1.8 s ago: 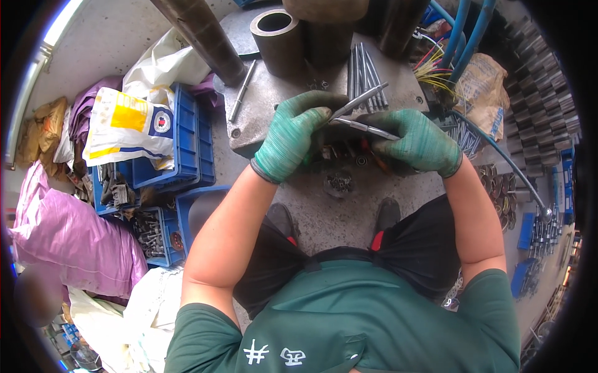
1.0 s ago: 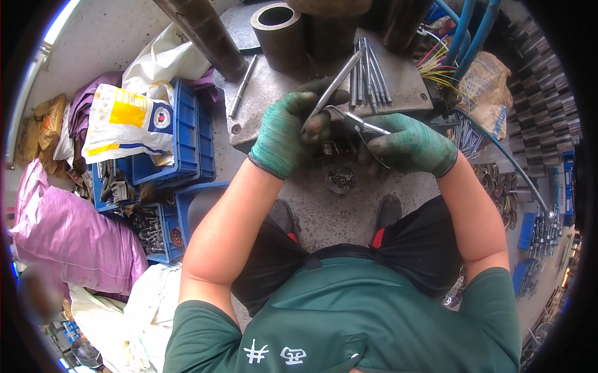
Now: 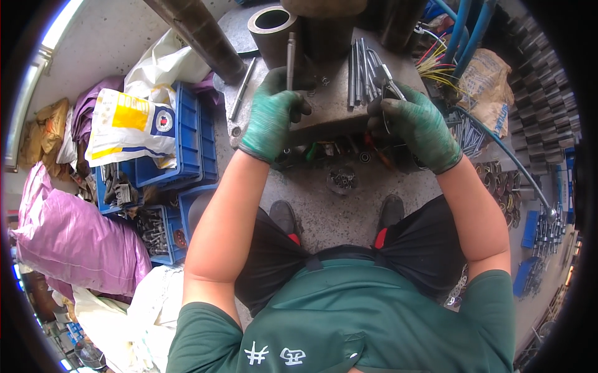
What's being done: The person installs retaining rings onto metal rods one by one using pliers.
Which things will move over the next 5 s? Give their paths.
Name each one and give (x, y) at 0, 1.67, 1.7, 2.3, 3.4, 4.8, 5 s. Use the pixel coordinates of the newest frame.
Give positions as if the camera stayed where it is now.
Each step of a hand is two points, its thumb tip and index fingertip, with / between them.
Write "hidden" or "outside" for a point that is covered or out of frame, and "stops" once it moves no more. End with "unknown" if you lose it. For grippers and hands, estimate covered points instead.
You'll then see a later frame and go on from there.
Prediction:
metal snap ring pliers: (392, 85) (394, 83) (395, 83) (383, 104) (359, 101) (389, 110) (380, 118)
steel rod: (291, 70) (308, 74) (308, 74) (310, 71) (304, 69) (343, 102) (346, 106)
small dark retaining ring: hidden hidden hidden hidden (326, 92) (358, 100) (349, 109)
left hand: (298, 93)/(301, 73) (307, 88)/(300, 76) (306, 87)/(299, 76) (305, 86)/(296, 75) (316, 89)/(314, 89) (322, 108)/(333, 94) (329, 109)/(337, 99)
right hand: (386, 101)/(373, 98) (390, 97)/(378, 90) (390, 98)/(377, 90) (386, 124)/(380, 88) (379, 119)/(365, 88) (398, 126)/(383, 99) (391, 135)/(375, 108)

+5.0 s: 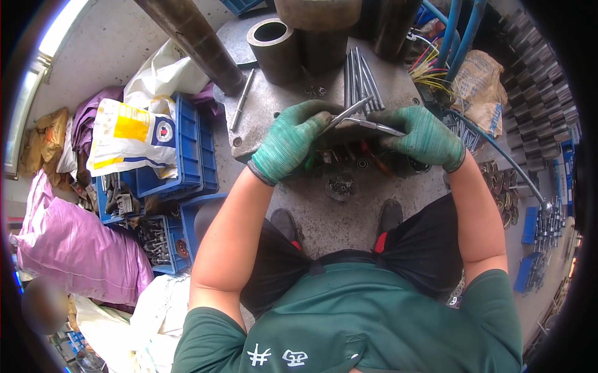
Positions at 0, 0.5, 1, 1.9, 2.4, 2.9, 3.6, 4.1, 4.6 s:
metal snap ring pliers: (376, 126) (372, 129) (382, 121) (388, 92) (389, 78) (400, 68) (413, 80) (411, 82) (411, 87)
steel rod: (343, 116) (339, 119) (327, 120) (258, 96) (256, 100) (249, 113) stops
steel rod: hidden hidden hidden hidden hidden hidden (315, 111) (313, 136) (311, 134)
left hand: (327, 119)/(334, 108) (331, 118)/(336, 114) (320, 110)/(334, 108) (257, 109)/(256, 98) (257, 115)/(261, 104) (300, 103)/(301, 94) (317, 117)/(311, 102) (321, 138)/(322, 122) (318, 133)/(326, 111)
right hand: (387, 141)/(371, 115) (389, 147)/(371, 121) (391, 148)/(371, 124) (387, 102)/(391, 84) (386, 90)/(390, 72) (388, 88)/(386, 78) (399, 91)/(392, 77) (400, 96)/(392, 81) (399, 96)/(391, 84)

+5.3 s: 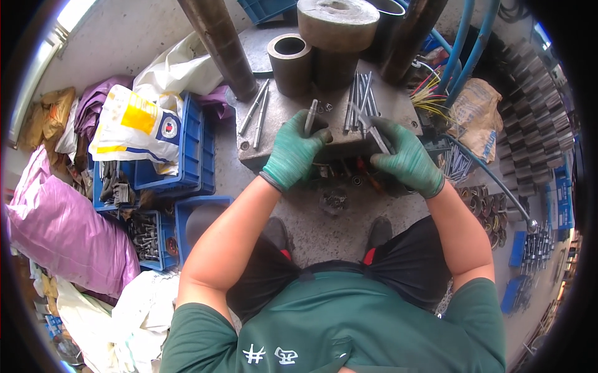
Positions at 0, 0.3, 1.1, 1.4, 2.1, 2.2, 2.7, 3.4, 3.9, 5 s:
metal snap ring pliers: (373, 131) (354, 137) (354, 139) (353, 140) (372, 128) (373, 124) (369, 137) (368, 133) (361, 143) (353, 148)
steel rod: (309, 121) (304, 121) (311, 121) (311, 121) (316, 116) (318, 117) (327, 132) (337, 123) (342, 126) (335, 125)
small dark retaining ring: hidden (327, 132) (327, 134) (327, 137) (343, 111) (346, 104) (344, 127) (342, 124) (334, 134) (322, 141)
left hand: (325, 133)/(323, 124) (323, 132)/(323, 124) (323, 135)/(325, 130) (324, 135)/(325, 129) (316, 127)/(321, 119) (313, 126)/(317, 118) (327, 140)/(324, 123) (319, 129)/(329, 118) (321, 133)/(334, 125) (314, 135)/(336, 120)
right hand: (376, 156)/(367, 121) (379, 153)/(359, 123) (378, 152)/(359, 125) (376, 152)/(356, 126) (378, 144)/(368, 118) (377, 141)/(370, 116) (378, 155)/(363, 131) (380, 154)/(364, 131) (375, 164)/(355, 140) (367, 167)/(346, 145)

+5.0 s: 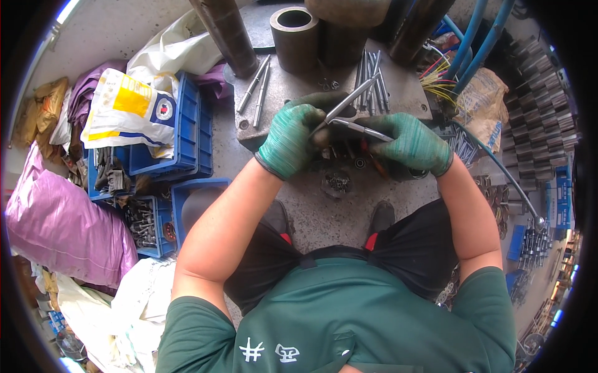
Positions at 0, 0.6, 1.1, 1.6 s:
metal snap ring pliers: (363, 130) (355, 134) (326, 132) (357, 105)
steel rod: (344, 104) (308, 82) (292, 71) (309, 78)
left hand: (321, 114)/(344, 99) (290, 83)/(312, 74) (299, 86)/(307, 65) (319, 100)/(318, 85)
right hand: (377, 151)/(355, 126) (362, 148)/(355, 127) (339, 141)/(335, 120) (343, 120)/(344, 107)

